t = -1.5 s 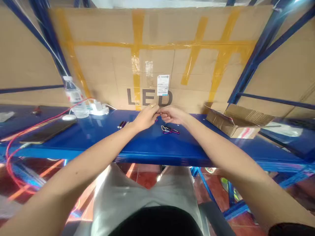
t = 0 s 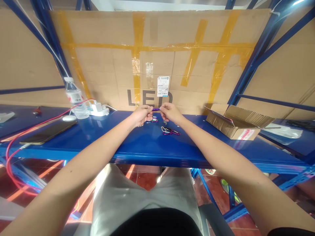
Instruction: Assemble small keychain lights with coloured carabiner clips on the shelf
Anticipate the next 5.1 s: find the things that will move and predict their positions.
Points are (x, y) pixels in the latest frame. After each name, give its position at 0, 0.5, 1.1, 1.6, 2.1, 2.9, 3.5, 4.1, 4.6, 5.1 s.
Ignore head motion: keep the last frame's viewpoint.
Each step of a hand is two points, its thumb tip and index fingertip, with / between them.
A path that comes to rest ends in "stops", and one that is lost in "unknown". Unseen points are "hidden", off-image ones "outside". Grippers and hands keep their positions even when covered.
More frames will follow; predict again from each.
left hand: (153, 108)/(151, 109) (155, 110)/(155, 110) (157, 113)/(158, 118) (159, 108)/(158, 110) (155, 108)/(154, 114) (155, 112)/(157, 116) (156, 110)/(157, 114) (155, 112)/(159, 115) (153, 112)/(158, 117) (156, 107)/(155, 113)

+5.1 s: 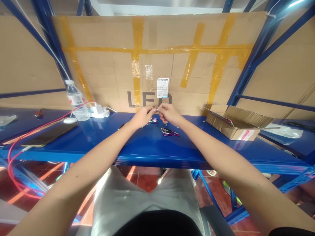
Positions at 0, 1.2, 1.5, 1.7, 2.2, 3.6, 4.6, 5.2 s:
purple carabiner clip: (174, 134) (174, 133) (172, 121) (169, 114) (162, 110) (160, 113) (161, 109) (161, 114)
left hand: (156, 109)/(155, 114) (154, 113)/(153, 115) (155, 112)/(153, 115) (153, 110)/(152, 116) (154, 111)/(153, 116) (157, 113)/(153, 114) (155, 112)/(155, 115) (154, 116)/(155, 114)
right hand: (155, 108)/(161, 110) (172, 137)/(173, 131) (169, 124)/(170, 123) (169, 117)/(167, 116) (164, 109)/(164, 109) (164, 113)/(160, 113) (163, 109)/(160, 107) (160, 118)/(160, 116)

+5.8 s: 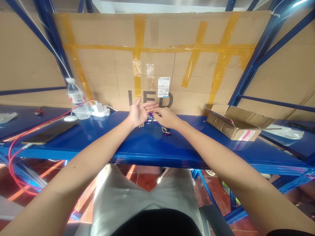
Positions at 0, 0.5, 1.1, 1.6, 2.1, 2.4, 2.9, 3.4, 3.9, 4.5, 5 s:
right hand: (154, 114)/(152, 118) (153, 115)/(147, 113) (152, 116)/(149, 115) (152, 116)/(150, 117) (153, 114)/(148, 115) (154, 113)/(150, 117) (154, 114)/(149, 117) (153, 114)/(147, 115) (154, 113)/(147, 112) stops

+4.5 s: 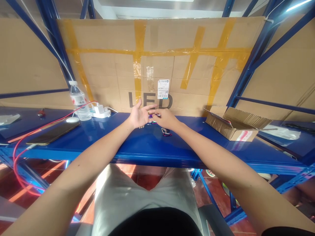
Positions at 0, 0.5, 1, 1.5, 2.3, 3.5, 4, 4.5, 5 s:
silver keychain light tube: hidden hidden hidden hidden hidden hidden hidden (142, 118) (154, 113)
left hand: (140, 97)/(158, 105) (140, 97)/(158, 104) (154, 117)/(153, 115) (150, 118)/(148, 117) (145, 124)/(144, 123) (133, 125)/(130, 125) (131, 127)/(130, 126) (144, 114)/(142, 114) (157, 109)/(153, 112)
right hand: (154, 115)/(147, 114) (155, 116)/(149, 114) (159, 116)/(158, 115) (157, 118)/(156, 116) (156, 124)/(155, 127) (166, 122)/(167, 124) (165, 123)/(168, 124) (166, 116)/(169, 119) (154, 116)/(155, 118)

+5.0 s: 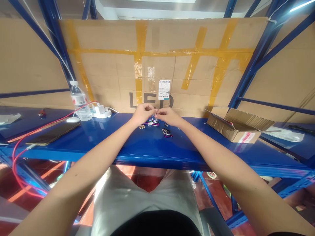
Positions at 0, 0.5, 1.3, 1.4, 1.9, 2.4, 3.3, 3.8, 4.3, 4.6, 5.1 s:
silver keychain light tube: (155, 114) (161, 113) (162, 116) (161, 116) (157, 121) (156, 122) (153, 123) (155, 123) (159, 124) stops
left hand: (157, 110)/(153, 112) (142, 120)/(142, 121) (144, 129)/(141, 128) (144, 129)/(141, 128) (139, 126)/(141, 127) (142, 131)/(141, 130) (144, 128)/(144, 127) (152, 124)/(152, 123) (159, 125)/(159, 126) (159, 126)/(158, 128) (154, 123)/(157, 123)
right hand: (154, 116)/(156, 118) (161, 114)/(161, 113) (159, 117)/(162, 115) (159, 117)/(162, 116) (156, 122)/(157, 122) (155, 125)/(156, 124) (155, 128)/(154, 125) (156, 128)/(155, 125) (159, 127)/(158, 125) stops

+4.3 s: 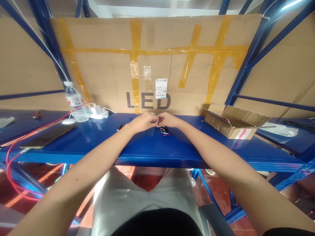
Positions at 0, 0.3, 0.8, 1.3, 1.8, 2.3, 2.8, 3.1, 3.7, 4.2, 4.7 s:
left hand: (157, 124)/(157, 126) (157, 125)/(156, 127) (152, 122)/(155, 123) (149, 119)/(154, 117) (141, 127)/(144, 127) (139, 127)/(141, 128) (143, 127)/(145, 127) (149, 126)/(148, 127) (156, 122)/(157, 123) (157, 124)/(159, 125) (138, 126)/(140, 126)
right hand: (157, 127)/(156, 124) (156, 127)/(156, 125) (158, 128)/(155, 125) (156, 123)/(156, 122) (155, 128)/(152, 126) (154, 130)/(150, 130) (156, 128)/(154, 126) (157, 128)/(154, 126) (158, 126)/(156, 124) stops

